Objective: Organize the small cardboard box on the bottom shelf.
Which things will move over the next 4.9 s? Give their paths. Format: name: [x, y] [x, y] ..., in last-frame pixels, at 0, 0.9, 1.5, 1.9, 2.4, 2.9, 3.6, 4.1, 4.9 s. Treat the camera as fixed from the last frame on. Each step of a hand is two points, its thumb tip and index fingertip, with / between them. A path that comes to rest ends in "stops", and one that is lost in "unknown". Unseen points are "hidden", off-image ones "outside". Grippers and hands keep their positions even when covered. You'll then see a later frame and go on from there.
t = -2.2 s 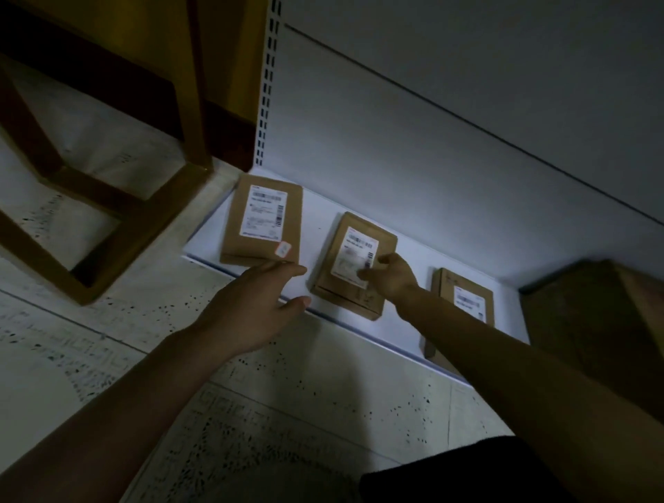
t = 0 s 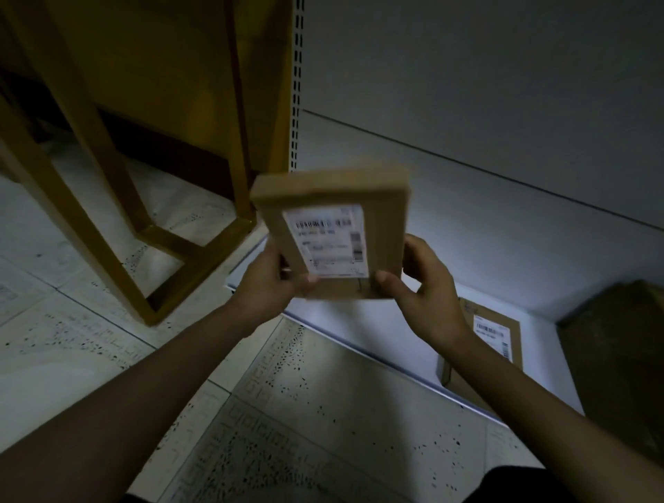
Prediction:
flat cardboard box with handwriting below its label: [334, 233] [336, 255] [361, 217] [334, 240] [375, 279] stops
flat cardboard box with handwriting above its label: [490, 340] [490, 340] [490, 340] [490, 340] [490, 340] [483, 352] [443, 258] [361, 226] [361, 232]
left hand: [314, 278]/[305, 243] [302, 246]/[309, 250] [322, 242]/[321, 239] [286, 251]/[303, 251] [361, 323]/[371, 317] [401, 356]/[410, 347] [397, 298]/[387, 267] [321, 281]/[317, 267] [321, 292]/[308, 270]
right hand: [379, 268]/[385, 237] [376, 285]/[363, 284] [394, 260]/[391, 251] [377, 257]/[391, 244] [399, 306]/[405, 304] [462, 372]/[518, 377] [467, 280]/[461, 281] [388, 258]/[377, 251] [393, 254]/[381, 242]

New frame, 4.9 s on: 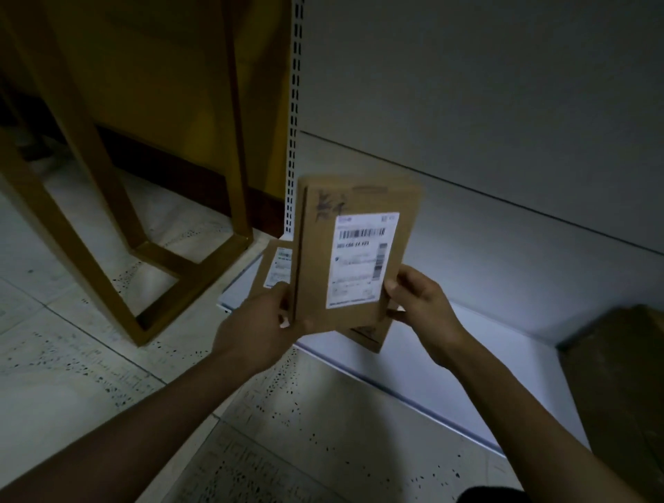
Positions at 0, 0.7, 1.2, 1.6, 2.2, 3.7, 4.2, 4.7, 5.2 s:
flat cardboard box with handwriting above its label: [354, 254] [328, 290] [354, 307] [334, 275] [353, 280] [485, 372] stops
large cardboard box with pink print: [617, 389] [617, 389] [617, 389] [617, 389] [617, 389] outside outside outside [596, 341]
left hand: [313, 316]/[300, 292] [314, 323]/[309, 317] [299, 295]/[313, 320] [299, 328]/[297, 307] [340, 299]/[333, 300] [628, 480]/[617, 420] outside/[646, 461] outside [453, 283]/[450, 307]
right hand: [386, 277]/[375, 264] [360, 277]/[363, 286] [385, 282]/[371, 300] [364, 309]/[361, 290] [384, 302]/[376, 301] outside outside outside outside

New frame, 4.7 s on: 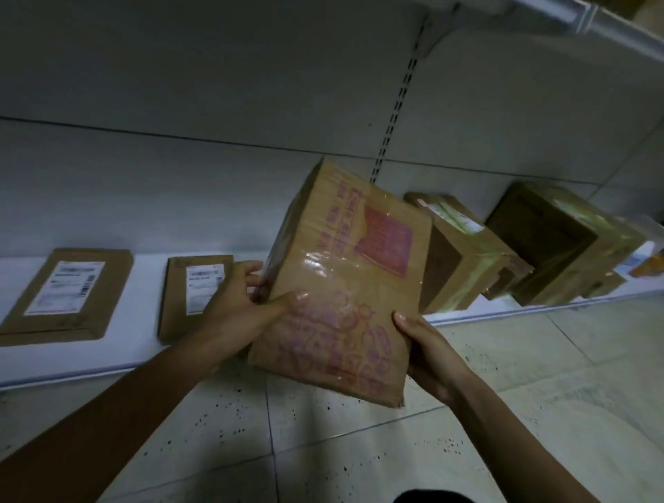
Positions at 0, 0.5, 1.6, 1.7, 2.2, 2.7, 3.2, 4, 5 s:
large cardboard box with pink print: [342, 282] [67, 210] [136, 237] [127, 236] [106, 229] [124, 158] [84, 201] [48, 196] hidden
left hand: [310, 292]/[274, 267] outside/[91, 252] [40, 238]/[76, 245] [45, 198]/[88, 215] [145, 239]/[112, 207] [160, 209]/[98, 108] [160, 236]/[143, 149] [117, 234]/[97, 234] unknown
right hand: [390, 319]/[379, 308] [107, 230]/[170, 165] [246, 223]/[248, 233] [246, 220]/[250, 230] [234, 235]/[269, 213] [260, 201]/[348, 161] [230, 240]/[277, 169] [220, 255]/[268, 258] unknown

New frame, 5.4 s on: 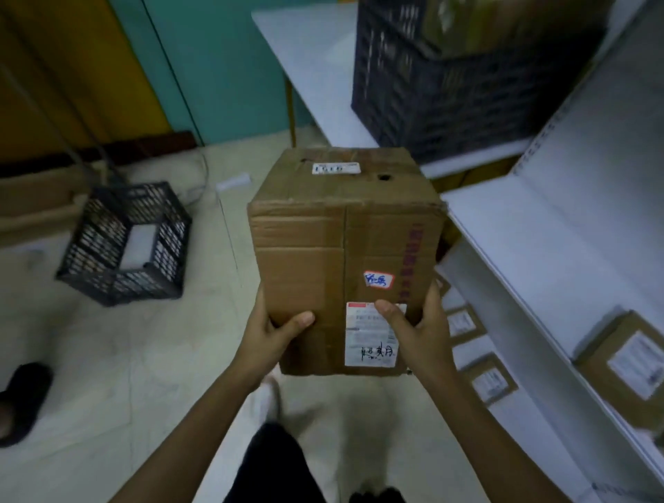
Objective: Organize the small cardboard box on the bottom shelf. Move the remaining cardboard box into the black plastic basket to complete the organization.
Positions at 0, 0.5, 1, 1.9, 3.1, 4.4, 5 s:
large cardboard box with pink print: [348, 264] outside outside outside outside hidden hidden
left hand: [315, 313]/[284, 270] [190, 22]/outside outside outside outside [373, 254]/[418, 233] [499, 473]/[562, 491]
right hand: [378, 304]/[401, 275] [275, 29]/[304, 10] outside outside outside [333, 197]/[372, 237] [511, 481]/outside

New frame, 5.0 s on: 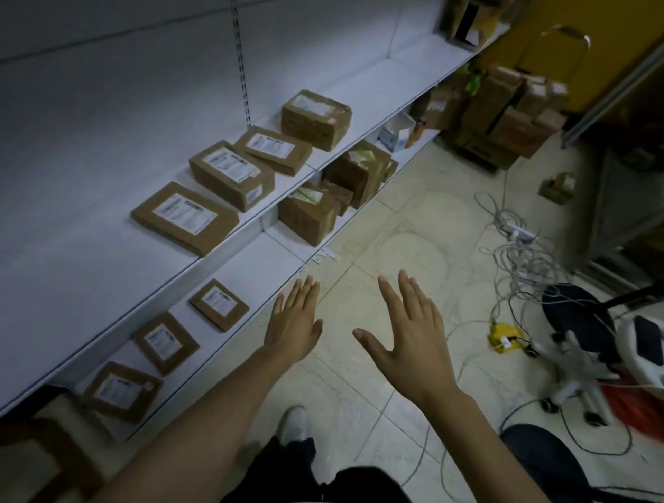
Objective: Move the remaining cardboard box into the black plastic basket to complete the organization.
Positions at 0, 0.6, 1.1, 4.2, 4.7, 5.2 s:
cardboard box with three large red characters: [308, 213] [308, 213] [308, 213] [380, 223] [386, 155] [359, 173]
left hand: [322, 312]/[314, 274] [391, 230]/[374, 210] [383, 211]/[360, 208] [516, 208]/[484, 224] [528, 105]/[524, 116] [541, 133]/[543, 129]
right hand: [358, 326]/[382, 274] [448, 201]/[441, 181] [396, 186]/[387, 175] [471, 93]/[458, 126] unknown

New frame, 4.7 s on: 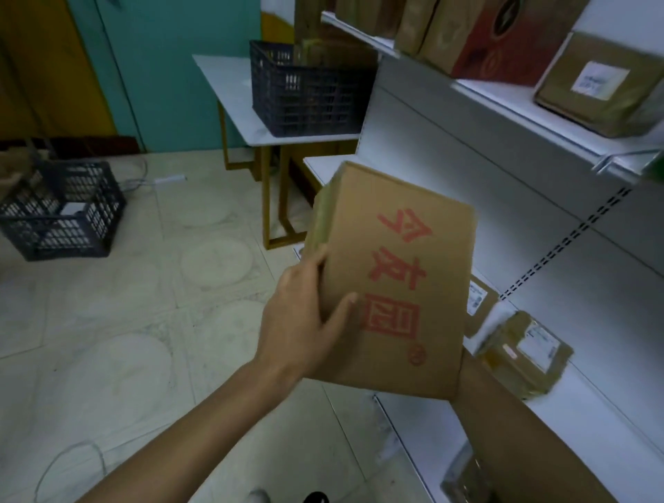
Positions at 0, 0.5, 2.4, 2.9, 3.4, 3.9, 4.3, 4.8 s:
cardboard box with three large red characters: [389, 280] [361, 237] [364, 368] [388, 441] [400, 468] [423, 419] [429, 386] [428, 387]
small tape-wrapped cardboard box: [465, 477] [465, 477] [465, 477] [465, 477] [465, 477] [465, 477] [465, 477] [443, 484]
left hand: [360, 291]/[330, 244] [296, 228]/[287, 186] [320, 429]/[349, 443] outside/[385, 470] [400, 487]/[383, 462] [412, 480]/[403, 454] [421, 482]/[412, 459] [424, 493]/[416, 473]

